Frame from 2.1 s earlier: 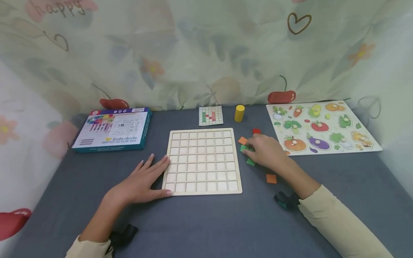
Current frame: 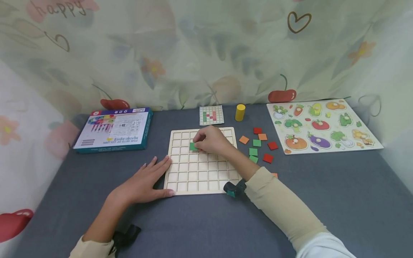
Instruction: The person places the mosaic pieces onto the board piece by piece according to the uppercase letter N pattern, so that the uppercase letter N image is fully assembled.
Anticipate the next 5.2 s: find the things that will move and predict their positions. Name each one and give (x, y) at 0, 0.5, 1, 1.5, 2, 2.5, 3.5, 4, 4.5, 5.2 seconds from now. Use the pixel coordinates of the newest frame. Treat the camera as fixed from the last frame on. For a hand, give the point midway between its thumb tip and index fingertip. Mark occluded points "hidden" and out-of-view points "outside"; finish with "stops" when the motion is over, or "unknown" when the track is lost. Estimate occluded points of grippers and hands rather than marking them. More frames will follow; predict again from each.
green square tile: (194, 147) (186, 147) (184, 149) stops
green square tile: (254, 159) (254, 159) (254, 159) (254, 159) (254, 159) (253, 160) (252, 161) (249, 159) (243, 158) (215, 157)
right hand: (195, 144) (188, 145) (186, 147) (185, 149) (190, 153) (228, 158) (251, 161) (248, 157) (241, 155) (216, 154)

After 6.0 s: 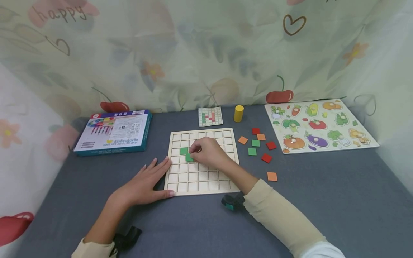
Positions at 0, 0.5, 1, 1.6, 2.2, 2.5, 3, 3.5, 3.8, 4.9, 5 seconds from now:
green square tile: (252, 152) (252, 152) (252, 152) (252, 152) (251, 151) (251, 151) (251, 152) (252, 152) (250, 152) (211, 159) (209, 160)
right hand: (191, 154) (185, 155) (186, 157) (199, 157) (241, 152) (248, 150) (250, 151) (251, 149) (249, 149) (212, 155) (210, 157)

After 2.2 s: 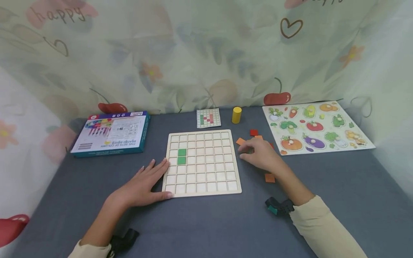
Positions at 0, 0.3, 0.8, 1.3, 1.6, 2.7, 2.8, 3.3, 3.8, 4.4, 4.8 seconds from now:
green square tile: (249, 153) (249, 152) (249, 153) (250, 154) (248, 153) (209, 160) (207, 161) (197, 166) (184, 167) (181, 169) (181, 169)
right hand: (239, 153) (246, 151) (248, 152) (249, 150) (247, 150) (210, 157) (208, 158) (198, 162) (186, 163) stops

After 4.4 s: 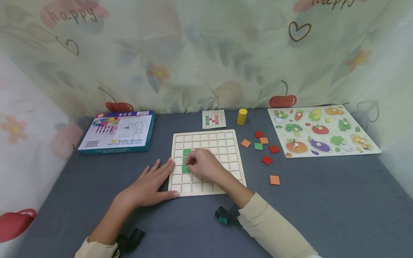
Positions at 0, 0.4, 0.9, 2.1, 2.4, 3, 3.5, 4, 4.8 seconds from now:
green square tile: (259, 146) (259, 146) (259, 146) (258, 148) (256, 148) (224, 162) (190, 175) (186, 179) (187, 179)
right hand: (188, 165) (190, 163) (223, 149) (257, 146) (256, 145) (225, 158) (192, 171) (188, 176) (253, 157)

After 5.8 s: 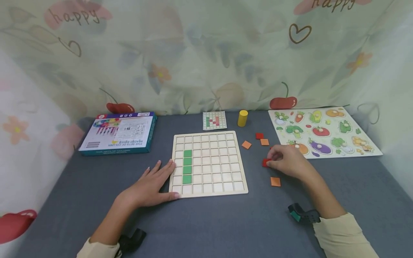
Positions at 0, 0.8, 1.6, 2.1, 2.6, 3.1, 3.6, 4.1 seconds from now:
red square tile: (266, 163) (249, 160) (211, 160) (199, 159) stops
right hand: (266, 161) (248, 157) (212, 157) (201, 156) (198, 158) (205, 154) (250, 136) (255, 140)

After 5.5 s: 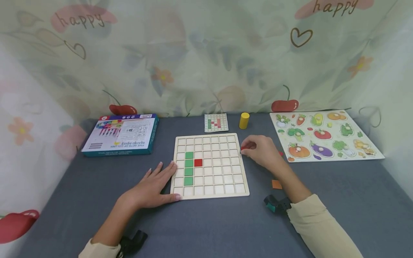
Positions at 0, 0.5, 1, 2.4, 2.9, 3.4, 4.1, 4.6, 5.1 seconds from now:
red square tile: (244, 148) (223, 160) (209, 166) (208, 171) stops
red square tile: (281, 153) (281, 153) (281, 153) (281, 153) (279, 153) (277, 153) (277, 154) (275, 153) (255, 156)
right hand: (241, 149) (223, 157) (211, 164) (214, 165) (249, 153) (273, 153) (275, 152) (274, 150) (254, 152)

